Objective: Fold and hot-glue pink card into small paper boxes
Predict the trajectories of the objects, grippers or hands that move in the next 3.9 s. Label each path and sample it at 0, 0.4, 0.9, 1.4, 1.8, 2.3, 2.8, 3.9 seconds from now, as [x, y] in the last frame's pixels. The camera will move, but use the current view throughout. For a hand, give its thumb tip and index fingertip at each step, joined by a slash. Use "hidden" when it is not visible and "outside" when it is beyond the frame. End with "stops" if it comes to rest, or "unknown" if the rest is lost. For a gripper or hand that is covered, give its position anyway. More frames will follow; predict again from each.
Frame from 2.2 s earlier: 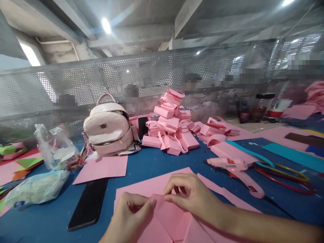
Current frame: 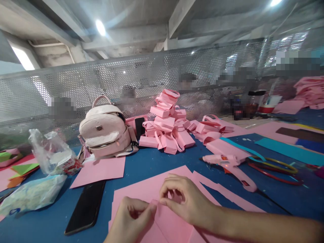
partly folded pink card box: [169, 227] [169, 226] [169, 226] [164, 220] [163, 220] [162, 214] [163, 218] [167, 223]
left hand: [160, 199]/[138, 221] [159, 197]/[138, 221] [159, 198]/[138, 221] [154, 193]/[139, 215] [153, 197]/[140, 220] [154, 199]/[134, 218] [153, 202]/[153, 217] [154, 207]/[151, 213]
right hand: [159, 199]/[163, 204] [157, 199]/[159, 200] [160, 200]/[160, 202] [159, 184]/[161, 193] [160, 197]/[162, 199] [161, 189]/[166, 198] [163, 203]/[165, 204] [158, 208]/[159, 209]

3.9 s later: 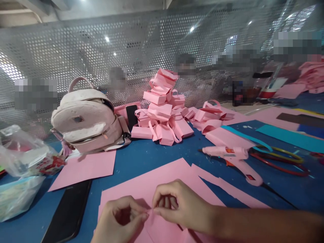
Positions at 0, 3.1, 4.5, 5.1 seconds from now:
right hand: [153, 214]/[154, 213] [156, 214]/[156, 214] [158, 215]/[155, 213] [154, 222]/[155, 219]

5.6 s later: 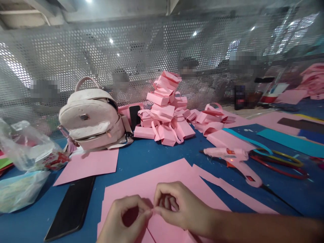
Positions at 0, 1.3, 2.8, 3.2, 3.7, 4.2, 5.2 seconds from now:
left hand: [153, 208]/[150, 222] [150, 209]/[153, 211] [149, 208]/[156, 211] [148, 208]/[155, 211] [149, 207]/[155, 210] [149, 208]/[158, 208] [149, 209]/[154, 212]

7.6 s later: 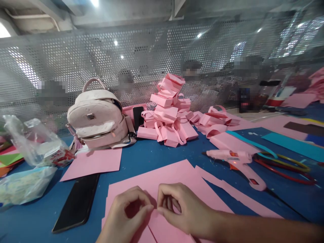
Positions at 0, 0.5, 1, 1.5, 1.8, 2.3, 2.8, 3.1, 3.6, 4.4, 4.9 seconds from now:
left hand: [152, 204]/[151, 211] [155, 210]/[152, 222] [152, 207]/[153, 215] [151, 211]/[152, 217] [153, 210]/[151, 216] [150, 207]/[149, 211] [154, 215]/[156, 220] [158, 218]/[157, 224] [160, 219]/[158, 227] [157, 221]/[155, 225] [156, 216]/[152, 220]
right hand: [161, 212]/[160, 211] [163, 216]/[160, 216] [162, 213]/[160, 213] [161, 214]/[160, 215] [161, 214]/[160, 214] [161, 213]/[160, 212] [162, 217]/[160, 217] [162, 217]/[159, 217] [163, 219]/[159, 219] [165, 221]/[160, 222] [163, 218]/[160, 218]

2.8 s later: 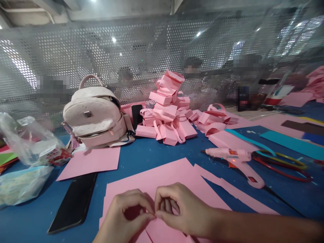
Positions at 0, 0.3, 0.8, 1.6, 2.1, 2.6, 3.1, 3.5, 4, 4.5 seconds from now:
left hand: [153, 214]/[155, 219] [156, 217]/[156, 223] [159, 218]/[157, 226] [156, 220]/[154, 224] [154, 215]/[151, 219] [149, 204]/[148, 209] [156, 214]/[154, 215] [155, 219]/[152, 216] [154, 220]/[152, 219] [150, 221]/[150, 222]

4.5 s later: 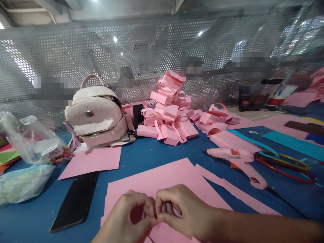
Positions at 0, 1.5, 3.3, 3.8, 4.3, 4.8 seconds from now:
partly folded pink card box: [165, 234] [166, 234] [165, 216] [164, 204] [166, 203] [164, 208]
left hand: [151, 221]/[152, 222] [158, 221]/[159, 223] [158, 197]/[153, 183] unknown
right hand: [166, 219]/[160, 220] [165, 220]/[160, 220] [162, 197]/[163, 198] [166, 187]/[169, 191] [165, 184]/[172, 190] [167, 181]/[164, 181]

